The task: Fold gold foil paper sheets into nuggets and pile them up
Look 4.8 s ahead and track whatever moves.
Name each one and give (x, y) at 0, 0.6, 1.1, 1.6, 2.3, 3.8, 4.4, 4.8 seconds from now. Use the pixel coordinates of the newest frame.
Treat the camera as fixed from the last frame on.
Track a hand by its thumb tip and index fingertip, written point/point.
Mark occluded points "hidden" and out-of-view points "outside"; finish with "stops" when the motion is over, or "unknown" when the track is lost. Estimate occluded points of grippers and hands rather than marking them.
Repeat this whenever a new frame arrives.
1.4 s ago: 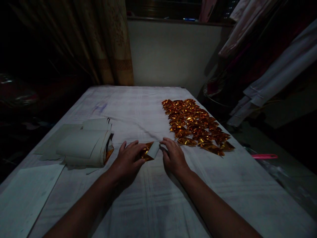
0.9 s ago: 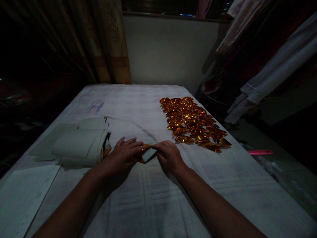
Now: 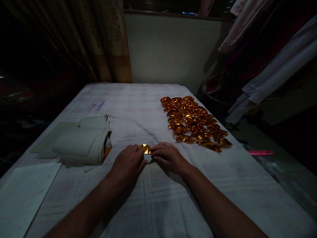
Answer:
left hand: (144, 160)/(143, 159) (149, 158)/(143, 156) (149, 158)/(144, 154) (149, 159)/(144, 154) (133, 164)/(138, 161) (135, 156)/(140, 157) (137, 153)/(138, 154) (137, 152)/(136, 154)
right hand: (152, 158)/(149, 158) (150, 157)/(148, 156) (155, 154)/(150, 154) (151, 156)/(150, 154) (150, 161)/(146, 157) (147, 158)/(147, 156) (151, 155)/(146, 153) (152, 151)/(152, 153)

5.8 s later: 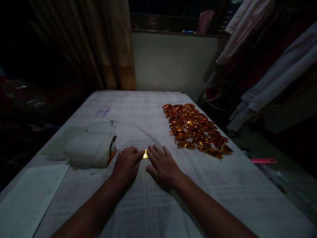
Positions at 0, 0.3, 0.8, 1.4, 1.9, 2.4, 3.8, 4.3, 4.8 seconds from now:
gold foil paper nugget: (146, 154) (148, 154) (145, 155) (149, 156) (149, 155) (149, 160) (147, 157) (149, 156) (149, 153)
left hand: (140, 158)/(145, 153) (138, 160)/(144, 154) (133, 164)/(138, 155) (145, 161)/(147, 154) (144, 158)/(144, 159) (142, 159)/(142, 159) (142, 160)/(138, 154) (142, 155)/(139, 157) (142, 153)/(141, 152)
right hand: (146, 168)/(145, 151) (152, 166)/(153, 151) (151, 166)/(153, 150) (157, 168)/(160, 152) (154, 155)/(153, 157) (157, 155)/(158, 157) (153, 164)/(152, 158) (156, 155)/(154, 158) (158, 156)/(152, 153)

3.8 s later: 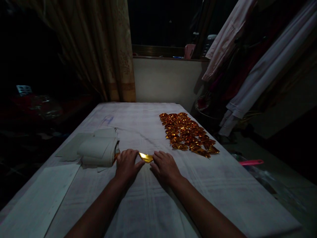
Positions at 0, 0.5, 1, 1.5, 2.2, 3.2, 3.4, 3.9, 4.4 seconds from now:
gold foil paper nugget: (146, 157) (148, 157) (148, 153) (149, 152) (148, 155) (151, 154) (156, 152) (182, 150) (179, 146)
left hand: (141, 160)/(138, 155) (142, 155)/(140, 157) (142, 153)/(141, 153) (141, 155)/(141, 155) (140, 155)/(141, 156) (144, 155)/(144, 157) stops
right hand: (151, 163)/(151, 159) (154, 155)/(152, 158) (155, 155)/(150, 154) (156, 154)/(152, 150) (155, 154)/(151, 153) (158, 153)/(155, 153) (164, 151)/(162, 152) (190, 150)/(190, 152) (188, 150)/(188, 150)

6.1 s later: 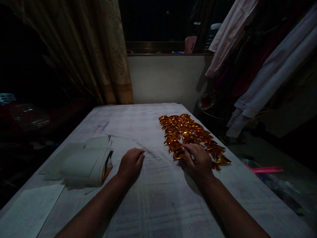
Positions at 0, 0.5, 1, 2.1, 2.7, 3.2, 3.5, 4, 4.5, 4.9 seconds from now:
gold foil sheet with pale back: hidden hidden hidden hidden hidden hidden hidden hidden (89, 166) (132, 179)
left hand: (143, 155)/(144, 153) (153, 128)/(159, 121) (156, 130)/(162, 126) (164, 135)/(166, 129) (162, 143)/(165, 140) (163, 141)/(165, 135) (155, 148)/(157, 142) (97, 164)/(87, 152) (91, 165)/(90, 160) (131, 179)/(133, 179)
right hand: (186, 150)/(181, 146) (201, 148)/(197, 142) (200, 148)/(196, 143) (200, 147)/(196, 143) (199, 148)/(195, 143) (196, 149)/(192, 145) (189, 153)/(186, 149) (181, 164)/(176, 160) (178, 180)/(171, 177) (166, 189)/(158, 181)

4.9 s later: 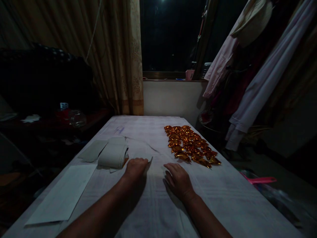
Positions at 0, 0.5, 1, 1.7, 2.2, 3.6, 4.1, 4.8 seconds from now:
gold foil sheet with pale back: (144, 165) (154, 174) (156, 181) (155, 182) (155, 178) (158, 154) (156, 163) (152, 176)
gold foil sheet with pale back: hidden hidden hidden hidden hidden (128, 139) (118, 146) (120, 140)
left hand: (143, 165)/(144, 166) (144, 180)/(148, 174) (150, 179)/(150, 172) (152, 178)/(149, 182) (152, 173)/(148, 175) (119, 137)/(118, 136) (112, 160)/(115, 155) (144, 175)/(146, 166)
right hand: (169, 171)/(163, 166) (162, 181)/(158, 178) (166, 178)/(162, 181) (164, 176)/(161, 180) (160, 173)/(162, 176) (171, 150)/(170, 151) (168, 163)/(165, 163) (164, 187)/(161, 188)

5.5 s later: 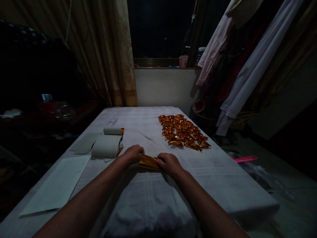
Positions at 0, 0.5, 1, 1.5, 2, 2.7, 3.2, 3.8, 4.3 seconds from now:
gold foil sheet with pale back: (149, 162) (147, 160) (148, 162) (146, 155) (147, 154) (147, 155) (147, 156) (147, 157) (148, 159)
left hand: (141, 159)/(143, 157) (141, 149)/(142, 152) (146, 157)/(143, 153) (143, 150)/(141, 148) (142, 149)/(138, 151) (142, 149)/(139, 153) (142, 150)/(139, 153) (141, 152)/(140, 153) (141, 155)/(144, 151)
right hand: (158, 161)/(156, 162) (158, 158)/(155, 158) (156, 157)/(154, 158) (152, 152)/(150, 146) (154, 150)/(153, 153) (154, 150)/(153, 154) (155, 150)/(154, 154) (154, 150)/(154, 155) (155, 153)/(155, 155)

